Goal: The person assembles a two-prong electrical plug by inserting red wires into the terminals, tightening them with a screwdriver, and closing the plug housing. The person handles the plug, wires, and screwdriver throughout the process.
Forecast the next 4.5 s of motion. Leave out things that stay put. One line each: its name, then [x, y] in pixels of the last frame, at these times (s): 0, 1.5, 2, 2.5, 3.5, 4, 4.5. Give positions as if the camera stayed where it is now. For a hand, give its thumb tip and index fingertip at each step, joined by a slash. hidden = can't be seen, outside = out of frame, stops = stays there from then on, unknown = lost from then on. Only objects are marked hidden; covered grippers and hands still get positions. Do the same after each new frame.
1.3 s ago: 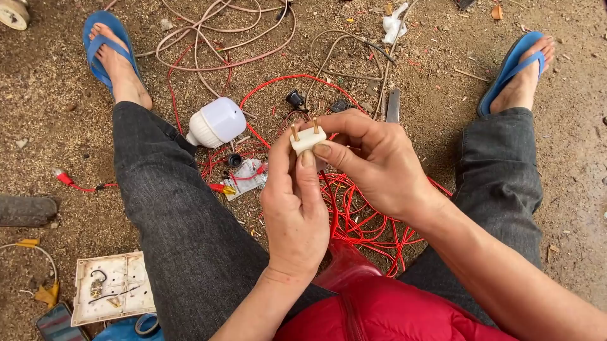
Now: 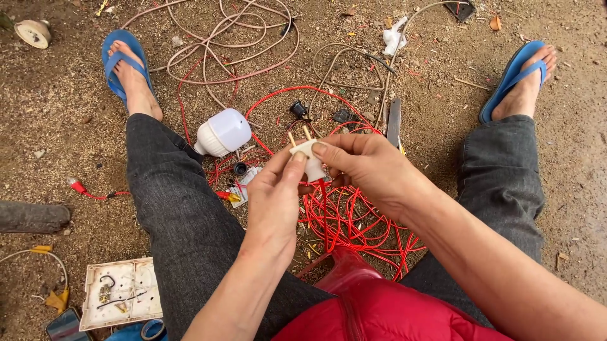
white two-prong plug body: [307, 155] [298, 149] [313, 131] [308, 145] [288, 160] [280, 155] [279, 152]
white plug cover: [310, 162] [301, 156] [315, 140] [310, 149] [279, 157] [272, 154] [272, 152]
left hand: [302, 157]/[307, 140] [293, 148]/[299, 136] [317, 148]/[312, 121] [313, 148]/[311, 135] [276, 149]/[285, 170] [277, 137]/[290, 159] [277, 139]/[298, 147]
right hand: [313, 147]/[309, 150] [305, 149]/[299, 147] [318, 144]/[310, 134] [318, 158]/[309, 151] [322, 143]/[291, 182] [313, 141]/[283, 181] [313, 142]/[284, 177]

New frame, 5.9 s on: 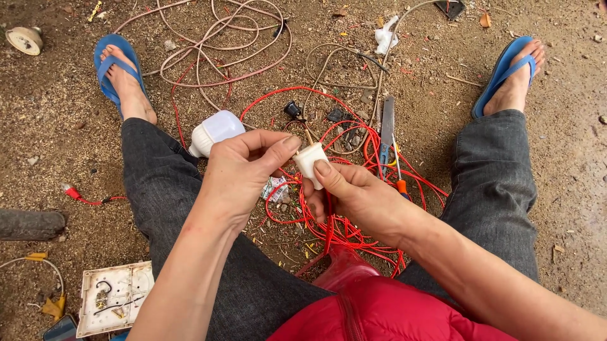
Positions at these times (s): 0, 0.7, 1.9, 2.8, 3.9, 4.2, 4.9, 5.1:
white two-prong plug body: [311, 161] [316, 158] [323, 167] [319, 155] [309, 151] [304, 151] [315, 175] [314, 175]
white plug cover: [312, 165] [321, 154] [328, 162] [322, 161] [312, 156] [306, 157] [316, 178] [315, 178]
long red electrical cord: [341, 229] [336, 233] [342, 246] [345, 235] [348, 228] [348, 228] [351, 218] [350, 217]
left hand: [296, 144]/[295, 140] [309, 134]/[309, 143] [311, 139]/[309, 141] [325, 151]/[330, 148] [317, 161]/[313, 136] [324, 159]/[327, 144] [333, 172]/[342, 189] [333, 173]/[337, 188]
right hand: [319, 166]/[304, 195] [321, 146]/[317, 176] [326, 151]/[327, 184] [319, 151]/[309, 185] [319, 179]/[306, 195] [309, 172]/[294, 188] [301, 153]/[303, 164] [302, 155]/[305, 162]

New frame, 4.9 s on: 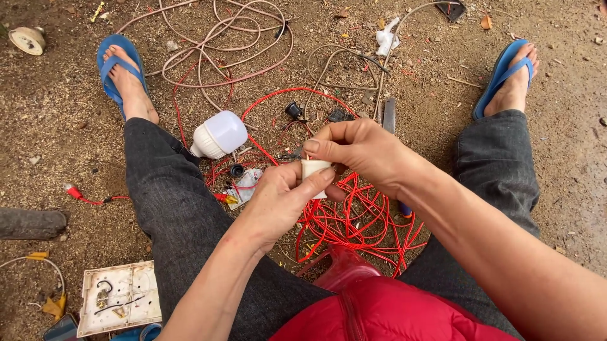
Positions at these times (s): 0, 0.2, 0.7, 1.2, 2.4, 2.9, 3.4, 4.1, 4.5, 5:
white two-prong plug body: [315, 173] [314, 173] [307, 162] [309, 149] [311, 161] [311, 154] [313, 151] [317, 141] [325, 139] [309, 144]
white plug cover: [316, 176] [315, 176] [308, 165] [310, 157] [314, 163] [315, 155] [317, 153] [318, 144] [325, 142] [309, 151]
left hand: [333, 169]/[342, 187] [333, 171]/[337, 186] [324, 160]/[331, 170] [322, 156]/[323, 161] [323, 168]/[334, 172] [326, 162]/[334, 169] [327, 159]/[326, 162] [322, 156]/[330, 144] [329, 158]/[338, 145] [318, 163]/[323, 141]
right hand: [301, 150]/[303, 162] [302, 153]/[305, 160] [326, 122]/[315, 136] [309, 166]/[301, 135] [320, 153]/[309, 150] [324, 145]/[309, 139] [328, 136]/[312, 134] [321, 130]/[309, 127] [324, 141]/[311, 129] [306, 162]/[298, 141]

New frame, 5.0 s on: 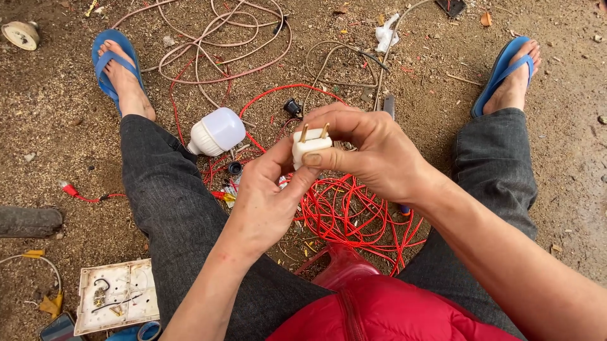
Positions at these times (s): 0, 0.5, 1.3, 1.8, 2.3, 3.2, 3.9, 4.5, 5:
white two-prong plug body: [311, 142] [306, 151] [313, 166] [309, 166] [316, 166] [317, 161] [330, 175] [341, 182] [363, 175]
white plug cover: [311, 150] [308, 158] [313, 169] [310, 171] [316, 170] [318, 163] [331, 178] [342, 185] [364, 179]
long red electrical cord: [347, 210] [341, 215] [343, 221] [345, 222] [346, 219] [352, 237] [359, 282] [359, 295] [366, 305]
left hand: [320, 162]/[325, 139] [292, 175]/[295, 127] [302, 152]/[303, 152] [324, 179]/[313, 155] [324, 183]/[329, 174] [327, 174]/[342, 188] [352, 196]/[357, 224] [360, 202]/[365, 235] [400, 204]/[388, 247]
right hand: [308, 160]/[300, 140] [300, 166]/[292, 147] [309, 176]/[307, 169] [311, 176]/[309, 165] [309, 170]/[307, 167] [326, 149]/[312, 156] [344, 165]/[316, 160] [354, 158]/[315, 169] [379, 145]/[333, 153]

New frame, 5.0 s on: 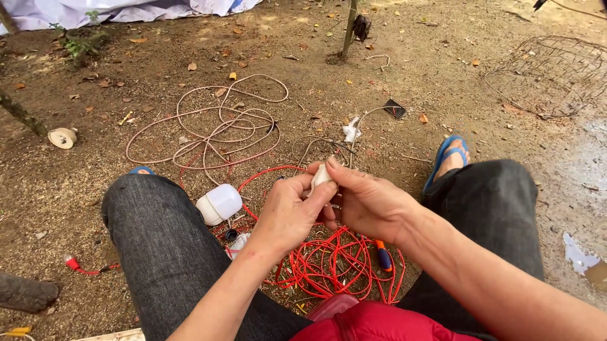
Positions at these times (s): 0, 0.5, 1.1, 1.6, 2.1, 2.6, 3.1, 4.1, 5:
white two-prong plug body: [321, 177] [320, 128] [320, 139] [314, 153] [296, 168] [287, 147] [289, 145] [289, 156] [287, 154]
white plug cover: [322, 179] [321, 130] [320, 141] [314, 154] [296, 169] [288, 148] [290, 146] [289, 148] [300, 126]
long red electrical cord: [332, 263] [344, 230] [338, 202] [336, 198] [325, 206] [322, 201] [319, 203] [322, 216] [321, 209]
left hand: [339, 186]/[339, 216] [333, 131]/[333, 153] [321, 140]/[323, 154] [318, 153]/[315, 170] [302, 164]/[308, 174] [295, 149]/[302, 155] [285, 143]/[297, 142] [284, 154]/[292, 150] [284, 152]/[295, 148]
right hand: [328, 161]/[305, 172] [324, 109]/[301, 127] [326, 128]/[319, 141] [317, 140]/[317, 151] [291, 155]/[295, 163] [288, 140]/[289, 151] [294, 137]/[292, 141] [286, 146]/[287, 140] [300, 118]/[298, 130]

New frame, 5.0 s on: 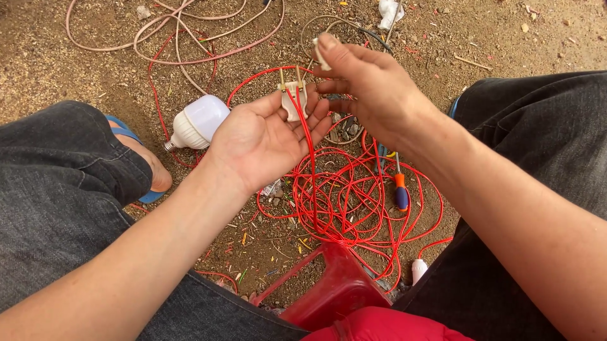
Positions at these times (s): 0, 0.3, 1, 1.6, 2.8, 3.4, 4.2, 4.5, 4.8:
white two-prong plug body: [294, 99] [296, 97] [301, 100] [304, 99] [300, 90] [300, 84] [304, 106] stops
white plug cover: [322, 54] [351, 89] [342, 108] [344, 109] [335, 79] [342, 98] [339, 115] stops
left hand: [289, 94]/[309, 88] [288, 90]/[314, 84] [293, 92]/[315, 93] [293, 88]/[314, 92] [295, 78]/[309, 76] [298, 70]/[306, 73] [301, 90]/[307, 92] [302, 95]/[299, 87] [300, 96]/[306, 90]
right hand: [324, 41]/[316, 60] [333, 59]/[326, 61] [308, 80]/[311, 83] [311, 77]/[309, 84] [310, 73]/[307, 67] [313, 63]/[309, 63] [310, 83]/[312, 87] stops

